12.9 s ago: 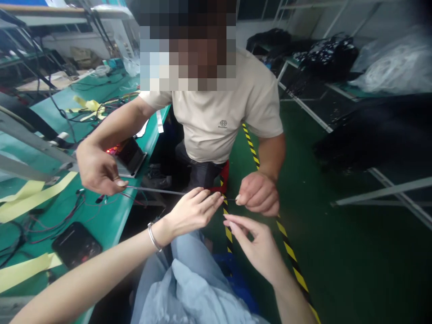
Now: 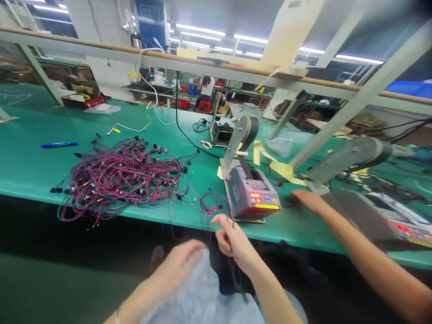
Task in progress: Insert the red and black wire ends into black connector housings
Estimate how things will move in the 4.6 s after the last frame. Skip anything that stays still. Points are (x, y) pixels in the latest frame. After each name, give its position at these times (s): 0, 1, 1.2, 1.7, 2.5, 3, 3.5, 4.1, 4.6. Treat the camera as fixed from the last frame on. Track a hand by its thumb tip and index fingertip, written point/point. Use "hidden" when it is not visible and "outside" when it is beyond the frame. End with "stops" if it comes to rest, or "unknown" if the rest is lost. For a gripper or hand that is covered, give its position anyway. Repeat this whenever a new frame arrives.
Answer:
red and black wire harness with connectors: (221, 219) (310, 285) (354, 323) (363, 321) outside (332, 285) (364, 299) outside outside
left hand: (202, 252)/(207, 249) outside/(269, 317) outside/(260, 303) (332, 263)/(337, 254) (402, 302)/(401, 284) (367, 268)/(359, 263) outside outside outside/(366, 289)
right hand: (219, 213)/(213, 221) (361, 275)/(346, 269) (421, 314)/(399, 303) (388, 304)/(385, 289) outside outside (427, 303)/(398, 264) unknown

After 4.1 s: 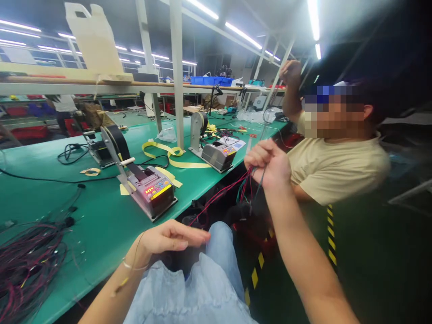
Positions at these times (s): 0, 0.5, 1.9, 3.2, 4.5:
red and black wire harness with connectors: (233, 187) (239, 193) (246, 195) (237, 191) (234, 251)
left hand: (189, 247)/(203, 239) (213, 212)/(209, 198) (222, 215)/(222, 218) (227, 222)/(228, 209) (197, 232)/(200, 236)
right hand: (269, 133)/(274, 150) (252, 138)/(256, 151) (279, 143)/(290, 147) (264, 147)/(272, 150) unknown

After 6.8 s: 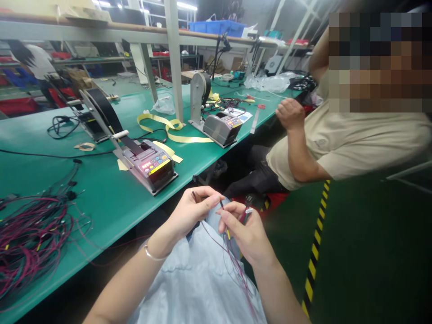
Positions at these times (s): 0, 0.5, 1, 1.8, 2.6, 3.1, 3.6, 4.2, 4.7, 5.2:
red and black wire harness with connectors: (231, 248) (231, 246) (228, 249) (227, 250) (221, 250) (219, 245) (211, 245) (213, 243) (219, 235) (211, 225)
left hand: (220, 196)/(222, 201) (224, 202)/(227, 204) (219, 201)/(223, 206) (216, 210)/(215, 216) (209, 215)/(208, 222) (210, 211)/(213, 216) (208, 202)/(207, 214) (208, 201)/(205, 211) (194, 189)/(202, 190) (200, 194)/(202, 200)
right hand: (222, 211)/(216, 213) (223, 210)/(219, 216) (222, 216)/(226, 237) (220, 216)/(220, 229) (214, 219)/(215, 232) (212, 216)/(206, 228) (207, 219)/(201, 233) (208, 222)/(206, 237) (228, 197)/(234, 183) (200, 206)/(199, 208)

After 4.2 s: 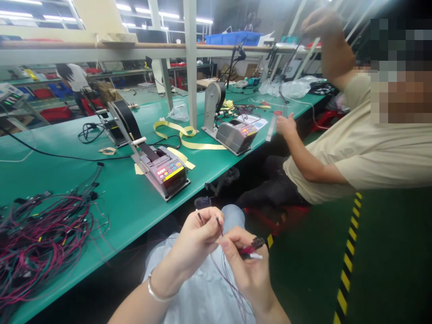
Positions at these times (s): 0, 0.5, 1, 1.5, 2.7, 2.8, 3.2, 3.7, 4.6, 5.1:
red and black wire harness with connectors: (229, 263) (234, 253) (226, 241) (227, 249) (227, 258) (228, 257) (231, 260) (229, 260) (223, 259) (223, 256)
left hand: (224, 215)/(220, 226) (209, 201)/(217, 202) (216, 207)/(216, 213) (218, 210)/(219, 213) (219, 218)/(218, 224) (218, 218)/(220, 225) (210, 231)/(215, 233) (209, 233)/(216, 233) (213, 228)/(216, 231) (211, 220)/(213, 229)
right hand: (223, 237)/(220, 254) (243, 211)/(250, 196) (215, 220)/(213, 221) (221, 223)/(222, 232) (221, 230)/(218, 235) (224, 230)/(220, 235) (221, 234)/(219, 238) (219, 236)/(217, 241) (217, 235)/(215, 248) (216, 236)/(212, 249)

